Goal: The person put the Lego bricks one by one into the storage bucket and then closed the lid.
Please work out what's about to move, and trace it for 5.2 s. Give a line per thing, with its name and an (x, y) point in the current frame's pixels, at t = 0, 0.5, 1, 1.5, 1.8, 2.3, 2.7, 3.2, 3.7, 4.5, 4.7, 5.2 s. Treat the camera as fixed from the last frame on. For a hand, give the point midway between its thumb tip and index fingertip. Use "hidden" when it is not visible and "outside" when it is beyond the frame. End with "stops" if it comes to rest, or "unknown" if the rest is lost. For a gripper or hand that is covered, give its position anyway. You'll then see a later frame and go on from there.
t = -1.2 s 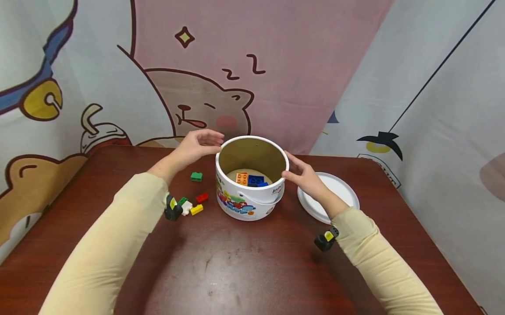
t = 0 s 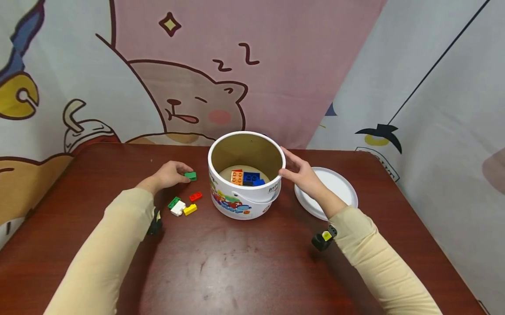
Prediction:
green Lego brick: (190, 176) (183, 170) (179, 158) (187, 146) (199, 142) (225, 142) (245, 150) (239, 159) hidden hidden hidden hidden
left hand: (196, 176) (189, 169) (186, 156) (195, 144) (207, 140) (231, 141) (251, 148) (250, 149) (226, 144) (180, 188) (180, 195) (182, 205)

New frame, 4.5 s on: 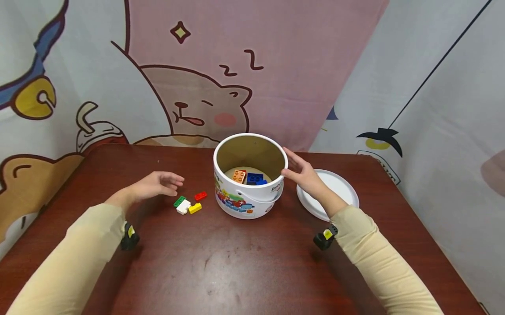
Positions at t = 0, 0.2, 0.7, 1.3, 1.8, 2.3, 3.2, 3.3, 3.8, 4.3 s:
green Lego brick: (179, 201) (179, 201) (179, 201) (179, 199) (181, 182) (184, 170) (203, 150) (206, 148) (233, 146) (253, 149)
left hand: (186, 187) (186, 194) (188, 203) (187, 200) (189, 182) (192, 171) (211, 150) (215, 149) (241, 146) (260, 149)

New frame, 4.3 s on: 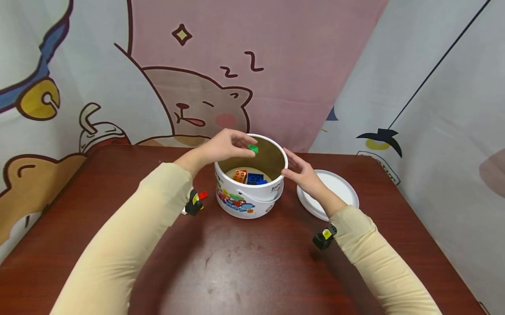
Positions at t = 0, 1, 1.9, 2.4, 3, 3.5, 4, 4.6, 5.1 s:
white Lego brick: (185, 207) (185, 207) (186, 207) (185, 206) (183, 201) (183, 179) (192, 161) (218, 150) (239, 152)
left hand: (260, 149) (204, 163) (191, 204) (192, 208) (190, 202) (189, 180) (197, 162) (223, 150) (245, 153)

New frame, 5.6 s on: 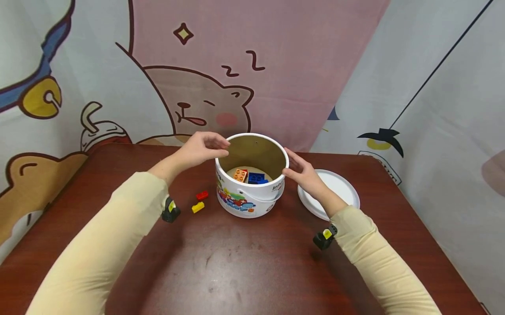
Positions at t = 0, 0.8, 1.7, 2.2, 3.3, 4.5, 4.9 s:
small red Lego brick: (202, 195) (202, 195) (202, 192) (196, 178) (197, 148) (246, 147) (257, 151)
left hand: (234, 150) (204, 182) (205, 192) (199, 179) (201, 146) (250, 146) (262, 148)

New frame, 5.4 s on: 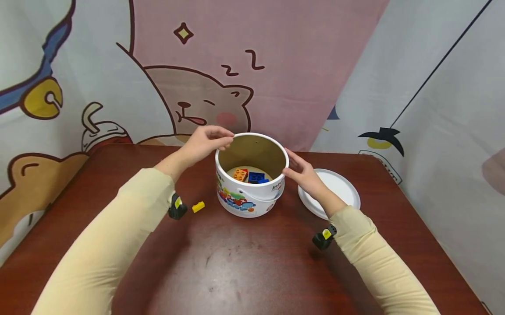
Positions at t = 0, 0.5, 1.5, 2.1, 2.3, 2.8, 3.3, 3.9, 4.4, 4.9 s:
yellow Lego brick: (198, 207) (198, 207) (199, 207) (198, 205) (196, 199) (193, 177) (198, 157) (217, 143) (236, 143) (243, 155)
left hand: (238, 140) (207, 167) (203, 205) (204, 207) (202, 200) (199, 178) (205, 158) (222, 144) (242, 142) (248, 147)

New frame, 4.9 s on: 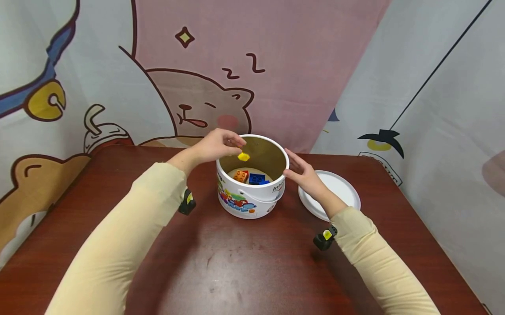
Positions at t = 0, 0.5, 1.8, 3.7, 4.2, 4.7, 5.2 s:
round white bucket lid: (329, 196) (329, 196) (329, 196) (342, 189) (351, 175) (350, 158) (322, 142)
left hand: (249, 148) (253, 149) (329, 176) (317, 182) (323, 163) (319, 144) (289, 126)
right hand: (290, 160) (292, 159) (365, 174) (375, 183) unknown

